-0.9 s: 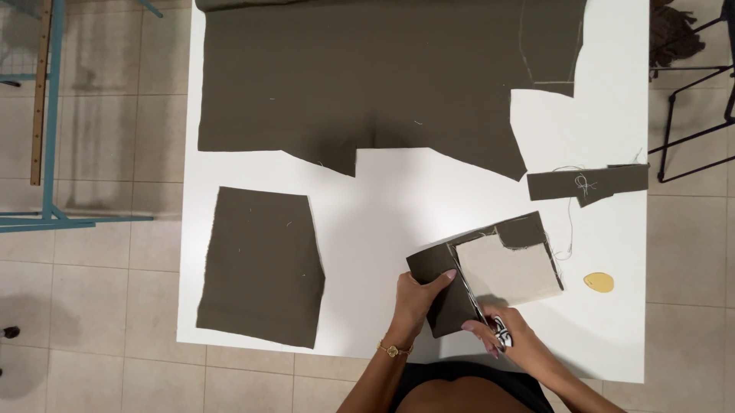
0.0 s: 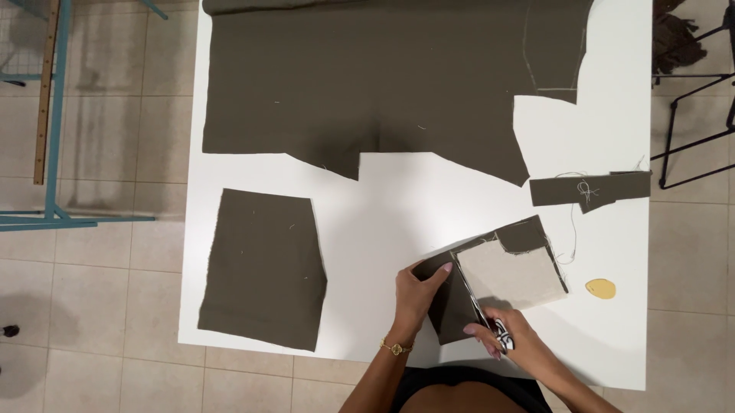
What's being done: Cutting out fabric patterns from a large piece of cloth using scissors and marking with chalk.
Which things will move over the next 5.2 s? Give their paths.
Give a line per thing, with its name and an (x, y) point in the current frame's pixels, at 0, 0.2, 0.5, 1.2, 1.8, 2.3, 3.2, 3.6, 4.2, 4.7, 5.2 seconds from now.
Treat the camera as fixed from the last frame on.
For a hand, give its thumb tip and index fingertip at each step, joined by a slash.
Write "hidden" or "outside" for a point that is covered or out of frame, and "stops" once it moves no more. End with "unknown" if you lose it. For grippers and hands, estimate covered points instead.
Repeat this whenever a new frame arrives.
scissors with black-and-white handles: (485, 314) (485, 313) (485, 309) (484, 305) (481, 308) (650, 205) (546, 362) (546, 360) (541, 350) stops
olive fabric piece with beige pattern on top: (512, 265) (512, 265) (512, 265) (512, 265) (512, 265) (509, 267) (475, 278) stops
small rectangular olive fabric offcut: (449, 299) (450, 300) (452, 302) (455, 305) (450, 317) (588, 185) stops
left hand: (452, 264)/(443, 278) (452, 265)/(445, 278) (455, 268)/(447, 278) (456, 270)/(450, 280) (451, 281)/(447, 289) (530, 333)/(540, 301) (490, 323)/(496, 282) (493, 323)/(485, 273) stops
right hand: (463, 326)/(486, 343) (463, 324)/(493, 341) (463, 319)/(488, 334) (461, 316)/(489, 330) (459, 323)/(470, 327) (619, 205)/(621, 211) (528, 379)/(537, 392) (526, 378)/(535, 390) (522, 367)/(539, 378) stops

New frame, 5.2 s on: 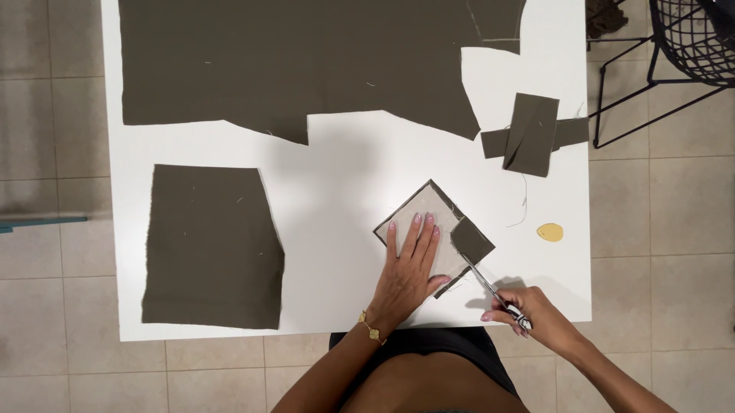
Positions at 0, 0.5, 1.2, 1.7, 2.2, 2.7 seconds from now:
scissors with black-and-white handles: (495, 295) (489, 292) (480, 294) (475, 297) (476, 312) (487, 310)
olive fabric piece with beige pattern on top: (434, 239) (435, 238) (433, 239) (433, 243) (430, 239) (422, 229)
left hand: (453, 278)/(439, 226) (453, 278)/(437, 226) (453, 277)/(436, 227) (437, 273)/(433, 233) (437, 264)/(437, 229) (425, 219)/(443, 237)
right hand: (482, 315)/(501, 323) (470, 307)/(493, 317) (457, 305)/(472, 318) (451, 304)/(467, 320) (458, 326)/(463, 334) (471, 334)/(473, 334)

